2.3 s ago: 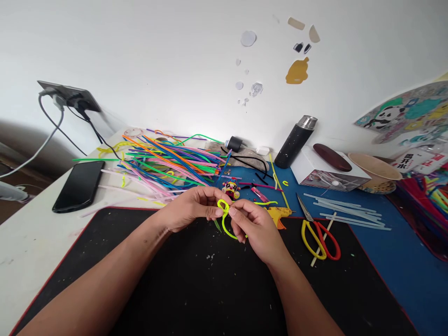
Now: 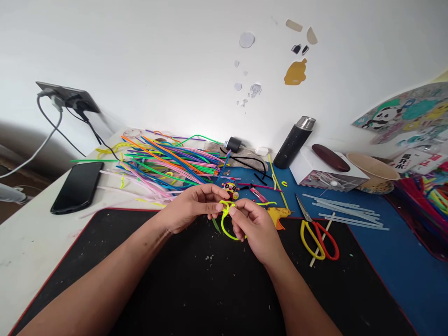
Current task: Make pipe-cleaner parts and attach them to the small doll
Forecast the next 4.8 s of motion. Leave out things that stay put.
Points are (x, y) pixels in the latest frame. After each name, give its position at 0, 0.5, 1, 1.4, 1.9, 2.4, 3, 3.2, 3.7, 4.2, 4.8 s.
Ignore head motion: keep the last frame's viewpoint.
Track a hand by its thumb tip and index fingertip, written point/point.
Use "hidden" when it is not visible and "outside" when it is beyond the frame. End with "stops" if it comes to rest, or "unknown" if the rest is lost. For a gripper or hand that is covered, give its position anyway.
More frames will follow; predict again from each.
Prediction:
small looped neon-yellow pipe cleaner: (226, 204) (224, 206) (222, 209) (222, 210) (223, 208) (222, 209) (248, 193) (246, 194) (228, 202) (225, 205) (225, 205)
left hand: (226, 208)/(228, 199) (226, 212)/(228, 204) (226, 213)/(228, 207) (225, 214)/(227, 206) (224, 214)/(228, 205) (223, 214)/(227, 207) (210, 178)/(214, 182) (210, 178)/(214, 183) (219, 188)/(221, 193) (224, 206)/(228, 199) (224, 209)/(223, 205)
right hand: (229, 207)/(232, 215) (227, 209)/(231, 216) (226, 209)/(230, 218) (226, 210)/(228, 218) (227, 208)/(230, 218) (226, 210)/(228, 218) (252, 194)/(254, 204) (251, 194)/(251, 203) (232, 203)/(235, 212) stops

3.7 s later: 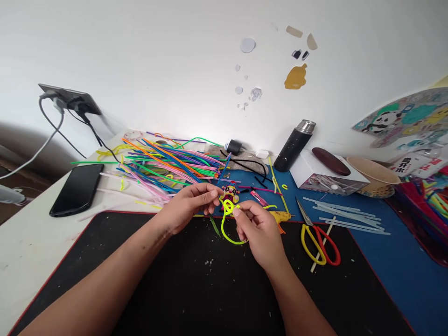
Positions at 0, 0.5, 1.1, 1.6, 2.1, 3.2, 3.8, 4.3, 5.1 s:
left hand: (219, 192)/(222, 196) (224, 210)/(228, 203) (224, 214)/(224, 209) (226, 215)/(224, 213) (226, 216)/(224, 212) (227, 214)/(222, 209) (226, 214)/(223, 209) (225, 217)/(228, 207) (229, 221)/(229, 213)

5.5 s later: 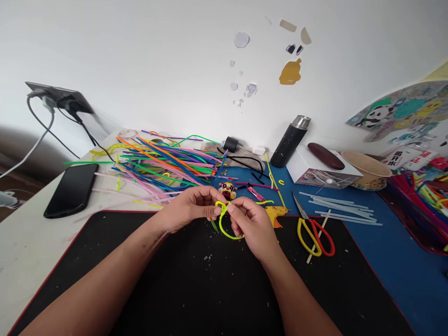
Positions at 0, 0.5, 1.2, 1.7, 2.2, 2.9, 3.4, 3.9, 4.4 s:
small looped neon-yellow pipe cleaner: (221, 205) (220, 204) (214, 192) (215, 193) (212, 190) (205, 184) (203, 180) stops
scissors with red and yellow handles: (310, 227) (310, 227) (307, 227) (305, 227) (313, 227) (246, 226) (220, 239) (219, 242) (216, 239)
left hand: (224, 212)/(225, 206) (224, 210)/(224, 204) (216, 195)/(214, 190) (217, 195)/(215, 190) (215, 192)/(213, 187) (210, 184)/(205, 182) (208, 182)/(203, 180) (203, 178)/(197, 174) (206, 180)/(200, 178)
right hand: (228, 203)/(229, 212) (227, 204)/(227, 212) (284, 201)/(282, 204) (309, 233)/(307, 223) (307, 227)/(309, 225) (251, 233)/(243, 225) (228, 245)/(216, 229) (233, 244)/(209, 226) (216, 239)/(207, 228)

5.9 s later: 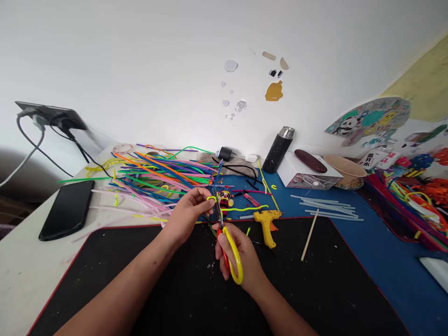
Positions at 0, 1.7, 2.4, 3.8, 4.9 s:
scissors with red and yellow handles: (225, 238) (225, 228) (226, 230) stops
right hand: (218, 232)/(212, 230) (217, 220)/(212, 220) (219, 223)/(213, 223) (217, 232)/(211, 225) (214, 222)/(214, 229)

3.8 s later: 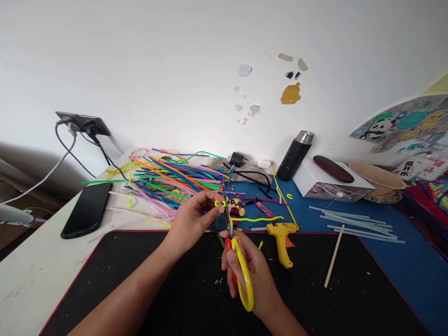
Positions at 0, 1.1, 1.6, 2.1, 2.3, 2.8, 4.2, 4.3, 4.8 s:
small looped neon-yellow pipe cleaner: (220, 203) (223, 211) (210, 195) (212, 196) (218, 205) (226, 216) (233, 225) stops
scissors with red and yellow handles: (234, 249) (236, 245) (233, 252) (204, 269) (198, 279) stops
left hand: (224, 208)/(222, 204) (227, 206)/(221, 208) (210, 191)/(205, 195) (213, 192)/(209, 196) (220, 198)/(217, 203) (229, 209)/(225, 209) (236, 224)/(234, 220) stops
right hand: (226, 247)/(220, 236) (223, 233)/(223, 240) (222, 249)/(221, 247) (205, 284)/(207, 263) (203, 275)/(202, 271) (225, 226)/(227, 216) (239, 221)/(236, 227) (237, 223)/(235, 230) (236, 225)/(236, 232)

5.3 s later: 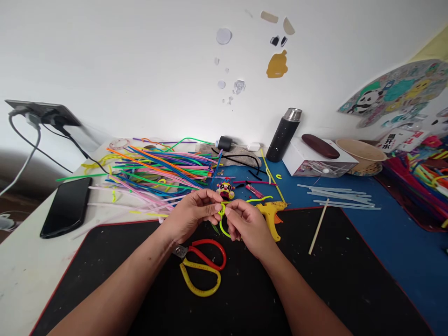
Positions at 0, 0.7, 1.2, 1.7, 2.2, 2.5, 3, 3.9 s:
left hand: (225, 207)/(220, 202) (227, 207)/(222, 202) (226, 210)/(227, 201) (225, 208)/(226, 204) (223, 205)/(223, 202) (227, 210)/(227, 205) (226, 207)/(222, 209) (227, 213)/(222, 215)

